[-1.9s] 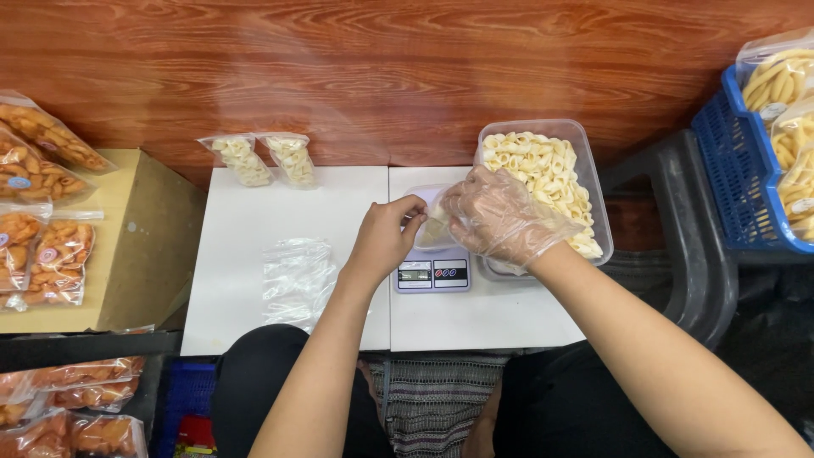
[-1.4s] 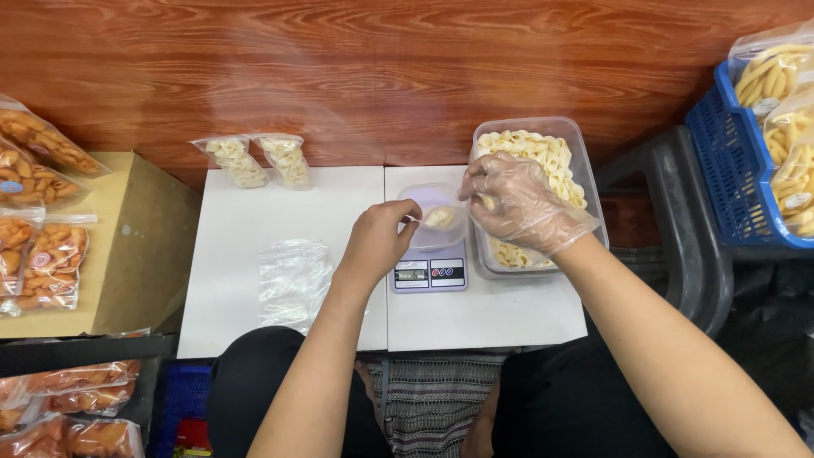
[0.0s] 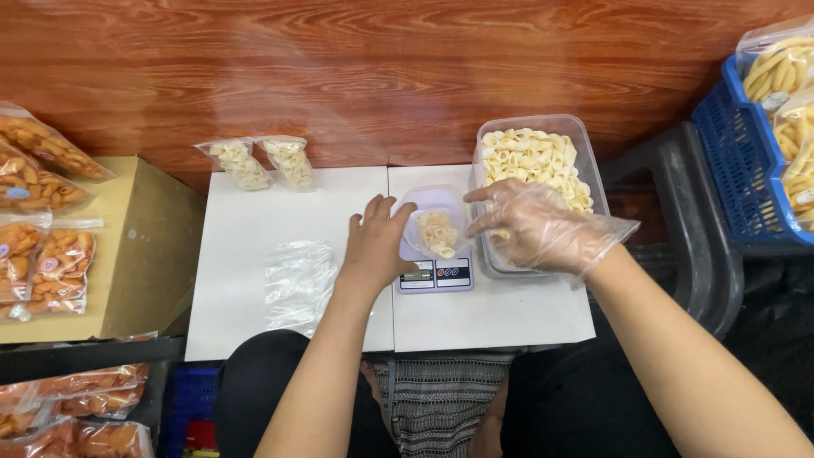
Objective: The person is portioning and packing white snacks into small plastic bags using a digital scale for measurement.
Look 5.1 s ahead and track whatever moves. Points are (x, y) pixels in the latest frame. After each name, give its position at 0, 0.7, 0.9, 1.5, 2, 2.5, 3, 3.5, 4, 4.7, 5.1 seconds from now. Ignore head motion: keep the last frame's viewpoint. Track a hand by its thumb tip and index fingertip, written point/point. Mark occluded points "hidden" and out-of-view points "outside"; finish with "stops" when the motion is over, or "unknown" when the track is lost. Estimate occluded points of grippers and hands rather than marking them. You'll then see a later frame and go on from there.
small zip bag of white snacks: (438, 235) (437, 235) (442, 234) (441, 198) (439, 216) (428, 249) (422, 260) (421, 225) (420, 225) (422, 263) (450, 211)
left hand: (410, 273)/(414, 210) (425, 255)/(436, 219) (428, 252)/(437, 219) (453, 214)/(439, 194) (477, 238)/(465, 201) (475, 221)/(468, 234) (464, 216)/(464, 230) (459, 207)/(453, 209) (461, 205)/(446, 204) (466, 217)/(461, 236) (388, 175)/(404, 178)
right hand: (496, 237)/(471, 241) (464, 247)/(451, 233) (466, 238)/(453, 231) (467, 190)/(460, 166) (469, 202)/(451, 187) (461, 249)/(438, 241) (460, 243)/(465, 255) (512, 229)/(508, 207) (498, 168)/(493, 149) (454, 231)/(452, 244) (479, 197)/(489, 187)

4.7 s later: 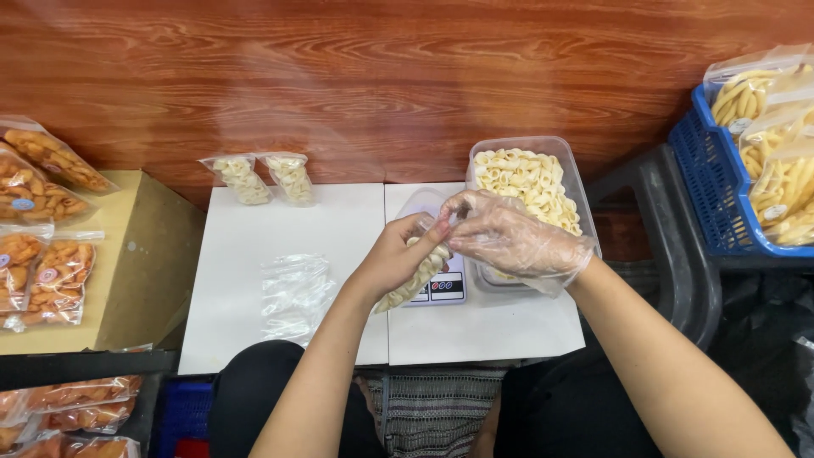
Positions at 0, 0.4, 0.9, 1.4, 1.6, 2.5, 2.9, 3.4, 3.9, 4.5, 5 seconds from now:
small zip bag of white snacks: (416, 274) (442, 224) (445, 214) (441, 235) (441, 235) (441, 235) (441, 235) (446, 240) (435, 233) (441, 241) (440, 238)
left hand: (456, 230)/(452, 248) (384, 191)/(399, 195) (409, 252)/(409, 241) (389, 270)/(385, 252) (384, 264)/(381, 244) (383, 266)/(384, 244) (392, 270)/(393, 245) (439, 261)/(448, 231) (433, 249)/(436, 216) (433, 266)/(437, 218) (402, 261)/(402, 206)
right hand: (446, 243)/(444, 256) (469, 212)/(478, 203) (455, 224)/(462, 215) (471, 243)/(475, 244) (487, 231)/(489, 231) (482, 233)/(482, 229) (507, 238)/(499, 219) (511, 217)/(500, 208) (443, 245)/(439, 243) (452, 232)/(458, 230) (491, 211)/(493, 202)

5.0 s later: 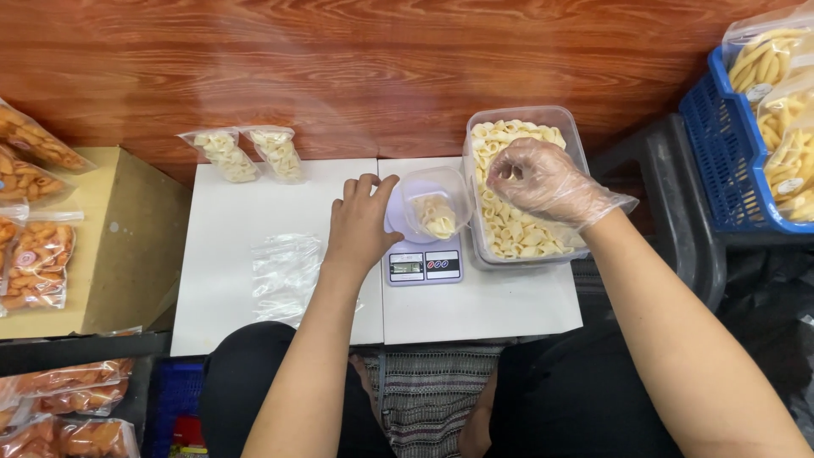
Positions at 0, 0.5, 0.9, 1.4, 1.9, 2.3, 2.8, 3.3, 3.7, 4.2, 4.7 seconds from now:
small zip bag of white snacks: (435, 216) (435, 217) (437, 206) (428, 213) (418, 218) (406, 241) (413, 210) (403, 215) (386, 232) (354, 202) (308, 208)
left hand: (395, 240)/(395, 182) (407, 248)/(414, 202) (423, 243)/(408, 181) (453, 233)/(442, 188) (439, 218)/(428, 206) (431, 225)/(422, 215) (440, 225)/(426, 194) (434, 224)/(423, 199) (420, 250)/(403, 218) (370, 197)/(362, 203) (304, 177)/(303, 192)
right hand: (489, 187)/(491, 178) (459, 235)/(448, 211) (455, 194)/(463, 195) (474, 169)/(455, 159) (448, 202)/(425, 169) (429, 242)/(417, 218) (448, 224)/(429, 210) (444, 227)/(420, 203) (418, 268)/(384, 232) (435, 246)/(424, 236) (418, 293)/(422, 283)

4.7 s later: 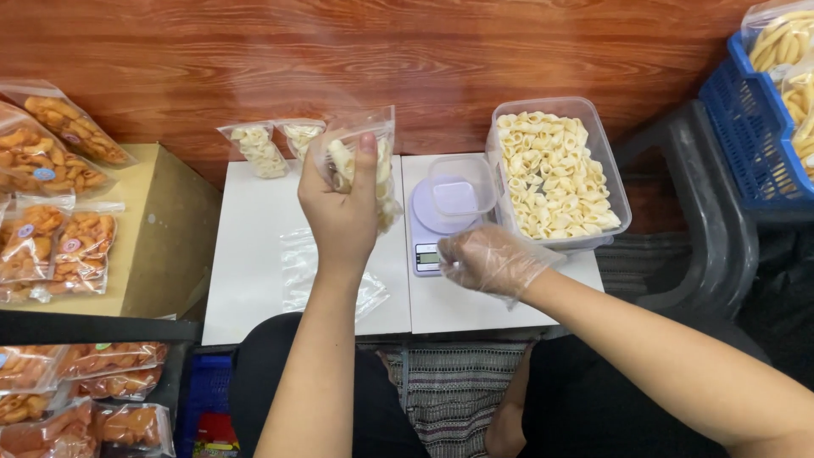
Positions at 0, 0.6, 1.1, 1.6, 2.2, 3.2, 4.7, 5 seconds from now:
small zip bag of white snacks: (360, 168) (350, 171) (360, 161) (330, 161) (323, 165) (349, 168) (360, 166) (348, 163)
empty clear zip bag: (361, 293) (361, 293) (359, 300) (378, 265) (456, 190) (475, 154) (459, 150) (459, 150)
left hand: (365, 129)/(360, 148) (361, 135)/(354, 154) (377, 132)/(367, 143) (340, 142)/(326, 135) (330, 144)/(314, 136) (382, 154)/(356, 144) (388, 159)/(363, 148) (374, 155)/(356, 146)
right hand: (448, 274)/(452, 264) (447, 228)/(449, 218) (357, 307)/(373, 274) (380, 247)/(382, 239) (467, 163)/(471, 145) (485, 289)/(474, 268) (468, 154)/(470, 121) (481, 140)/(481, 119)

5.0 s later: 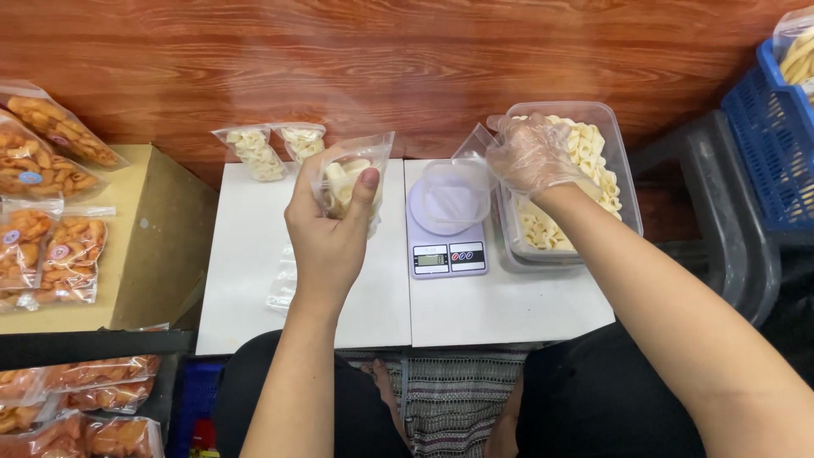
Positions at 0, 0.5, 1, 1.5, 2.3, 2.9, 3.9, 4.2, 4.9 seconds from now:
small zip bag of white snacks: (350, 181) (287, 189) (310, 184) (430, 170) (458, 169) (476, 176) (464, 198) (464, 198) (479, 191)
empty clear zip bag: (468, 160) (351, 290) (363, 294) (363, 294) hidden hidden hidden hidden hidden
left hand: (378, 175)/(358, 163) (272, 178)/(257, 166) (322, 169)/(296, 149) (456, 173)/(440, 152) (486, 163)/(480, 156) (433, 174)/(424, 163) (404, 212)/(405, 179) (408, 216)/(410, 182) (497, 217)/(482, 182)
right hand: (490, 147)/(490, 124) (363, 282)/(357, 283) (365, 263)/(374, 263) (454, 163)/(446, 139) (483, 167)/(478, 152) (504, 161)/(495, 150) (507, 179)/(503, 174) (481, 203)/(471, 184) (504, 167)/(487, 145)

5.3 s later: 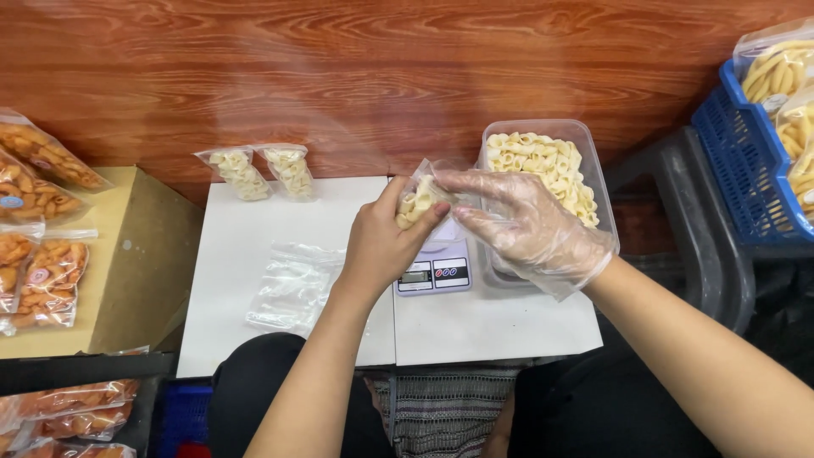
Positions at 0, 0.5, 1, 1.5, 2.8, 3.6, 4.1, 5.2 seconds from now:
small zip bag of white snacks: (421, 200) (407, 225) (417, 234) (405, 222) (416, 245) (398, 300) (434, 306) (406, 245)
left hand: (454, 206)/(426, 200) (442, 228)/(417, 221) (445, 242)/(425, 221) (434, 212)/(419, 220) (430, 214)/(406, 253) (423, 206)/(409, 249) (453, 273)/(444, 252) (425, 214)/(420, 191)
right hand: (464, 209)/(435, 181) (432, 249)/(406, 226) (436, 249)/(413, 234) (431, 216)/(433, 190) (445, 261)/(439, 258) (437, 275)/(450, 281) (468, 263)/(477, 271) (448, 208)/(434, 189)

